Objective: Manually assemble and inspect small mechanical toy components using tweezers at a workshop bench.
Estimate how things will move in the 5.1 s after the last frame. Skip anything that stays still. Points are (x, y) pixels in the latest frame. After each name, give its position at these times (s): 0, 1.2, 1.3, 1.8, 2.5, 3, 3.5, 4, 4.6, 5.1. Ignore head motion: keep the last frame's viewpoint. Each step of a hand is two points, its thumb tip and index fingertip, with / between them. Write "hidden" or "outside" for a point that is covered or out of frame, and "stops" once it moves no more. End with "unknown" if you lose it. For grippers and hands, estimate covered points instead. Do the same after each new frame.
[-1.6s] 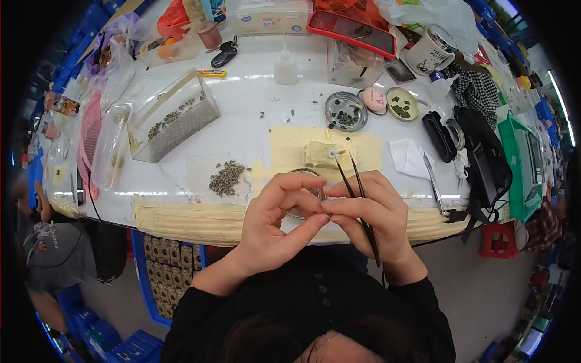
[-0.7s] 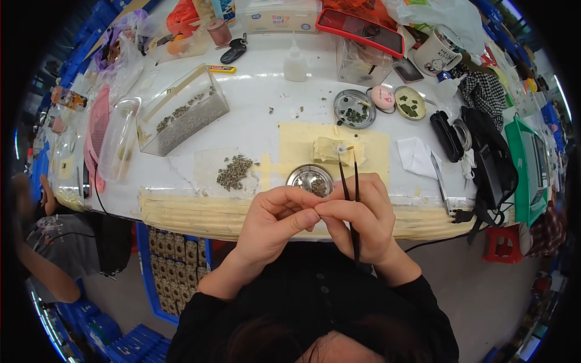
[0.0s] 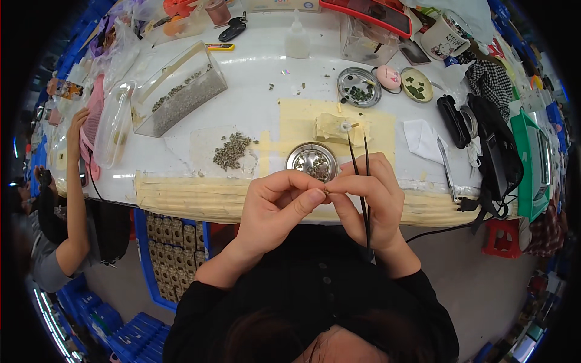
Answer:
black tweezers: (364, 195) (357, 196) (360, 197) (360, 195) (356, 201) (397, 170) (388, 149) (400, 150) (417, 170) hidden
tiny metal component: (326, 192) (321, 187) (324, 187) (324, 189) (320, 187) (324, 169) (326, 154) (321, 155) (315, 155) (327, 142)
left hand: (316, 198)/(323, 189) (317, 193)/(315, 182) (318, 196)/(315, 183) (314, 195)/(315, 184) (314, 192)/(313, 183) (316, 175)/(316, 166) (319, 161)/(317, 152) unknown
right hand: (328, 192)/(330, 182) (325, 183)/(330, 180) (325, 184)/(331, 181) (326, 187)/(332, 186) (324, 193)/(323, 182) (372, 148)/(374, 136) (362, 128)/(370, 122) (372, 125)/(379, 123) (419, 171)/(414, 159) (377, 140)/(383, 134)

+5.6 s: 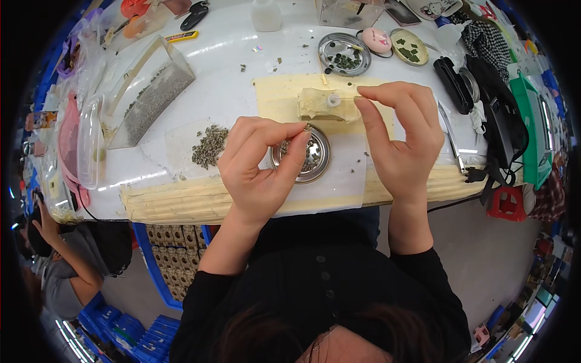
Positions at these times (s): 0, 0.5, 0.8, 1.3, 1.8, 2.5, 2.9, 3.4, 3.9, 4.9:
thin glue needle with tan handle: (348, 99) (342, 128) (341, 129) (340, 130) (351, 93) (343, 99) stops
tiny metal component: (308, 128) (317, 135) (317, 135) (318, 135) (313, 136) (317, 141) (317, 142) (314, 140) stops
left hand: (301, 136)/(297, 128) (306, 142)/(305, 132) (305, 141)/(304, 131) (305, 141)/(304, 132) (304, 142)/(303, 132) (309, 146)/(307, 138) (308, 148)/(306, 140) (307, 145)/(304, 137) stops
right hand: (361, 101)/(369, 97) (363, 123)/(358, 111) (359, 123)/(356, 113) (358, 124)/(355, 113) (362, 90)/(368, 90) (323, 147)/(326, 136) (322, 158)/(318, 138) (322, 164)/(321, 137) (327, 171)/(324, 145) (315, 171)/(316, 135)

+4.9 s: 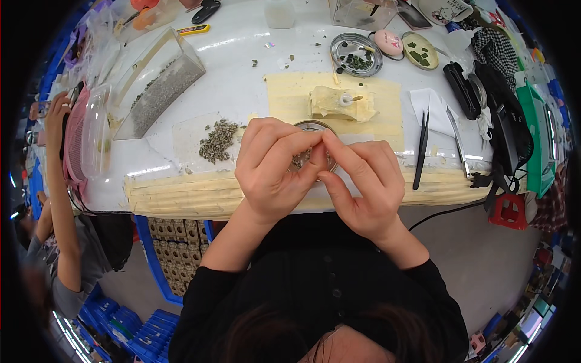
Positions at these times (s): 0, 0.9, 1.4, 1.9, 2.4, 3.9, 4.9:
tiny metal component: (323, 136) (334, 148) (341, 154) (336, 146) (342, 162) (349, 163) (331, 139)
left hand: (321, 142)/(317, 136) (325, 153)/(327, 145) (330, 158)/(336, 149) (325, 148)/(329, 141) (328, 165)/(336, 156) (335, 166)/(341, 154) (324, 144)/(325, 134)
right hand: (324, 170)/(328, 134) (347, 158)/(330, 142) (345, 156)/(340, 146) (339, 151)/(343, 142) (348, 152)/(338, 155) (353, 155)/(344, 157) (337, 152)/(338, 134)

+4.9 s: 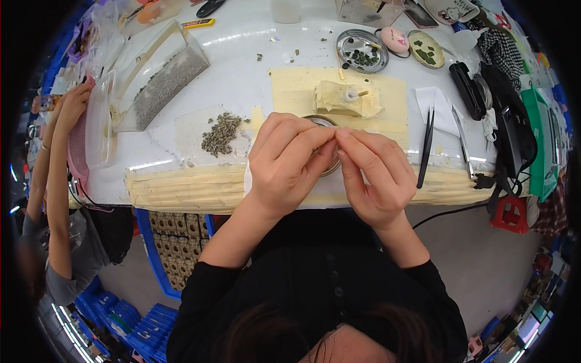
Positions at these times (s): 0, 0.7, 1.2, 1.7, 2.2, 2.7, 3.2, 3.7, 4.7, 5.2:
tiny metal component: (336, 134) (349, 142) (341, 137) (349, 144) (346, 134) (347, 141) (348, 148) (346, 153) (342, 145) (343, 142)
left hand: (329, 139)/(331, 129) (333, 149)/(339, 135) (330, 142)/(332, 132) (335, 153)/(341, 138) (336, 139)/(336, 131) (337, 146)/(342, 137) (335, 149)/(340, 143) (335, 156)/(340, 146) (331, 149)/(333, 140) (333, 147)/(335, 138)
right hand: (342, 148)/(344, 130) (350, 151)/(352, 137) (349, 151)/(345, 134) (353, 143)/(346, 139) (347, 145)/(349, 130) (352, 146)/(356, 136) (356, 142)/(347, 141) (354, 144)/(341, 146) (349, 156)/(344, 136) (349, 153)/(350, 131)

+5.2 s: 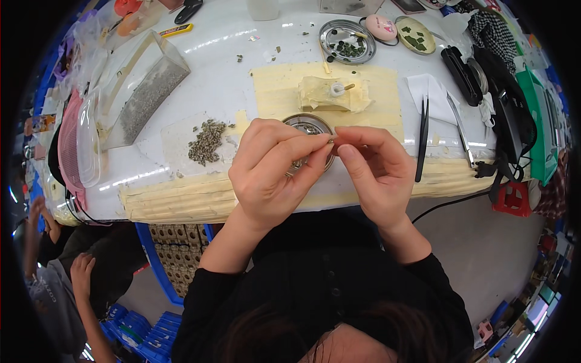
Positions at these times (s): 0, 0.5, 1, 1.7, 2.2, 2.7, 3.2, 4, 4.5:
tiny metal component: (331, 140) (300, 135) (215, 145) hidden hidden hidden hidden hidden hidden
tiny metal component: hidden hidden hidden hidden hidden hidden hidden (300, 164) (319, 156)
left hand: (322, 147)/(322, 137) (290, 143)/(293, 132) (212, 155)/(208, 146) (236, 124)/(235, 121) (229, 121)/(227, 118) (230, 125)/(226, 120) (227, 125)/(225, 117) (283, 172)/(285, 159) (308, 163)/(312, 147)
right hand: (339, 152)/(339, 127) (368, 147)/(363, 135) (369, 156)/(364, 148) (357, 172)/(355, 164) (429, 293)/(423, 286) (401, 283)/(402, 269) (429, 281)/(427, 274) (331, 174)/(331, 165) (328, 157)/(329, 153)

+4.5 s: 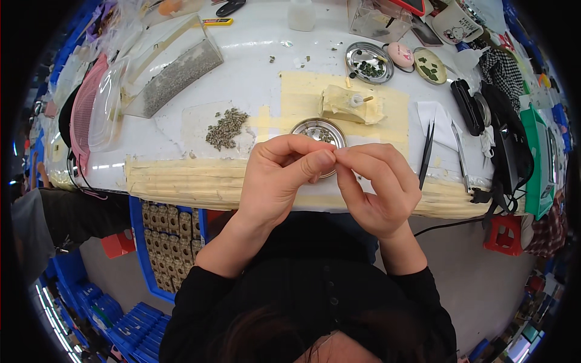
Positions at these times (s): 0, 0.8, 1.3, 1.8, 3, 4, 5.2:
tiny metal component: (333, 154) (331, 161) (337, 164) (342, 164) (337, 179) (333, 172) (333, 168)
left hand: (322, 160)/(328, 147) (323, 168)/(330, 159) (333, 179)/(334, 162) (334, 178)/(332, 162) (325, 184)/(335, 171) (326, 181)/(326, 165) (324, 173)/(322, 160)
right hand: (340, 158)/(344, 152) (337, 165)/(335, 152) (339, 169)/(343, 161) (345, 169)/(342, 160) (343, 184)/(344, 175) (340, 174)/(339, 172) (338, 171)/(348, 163)

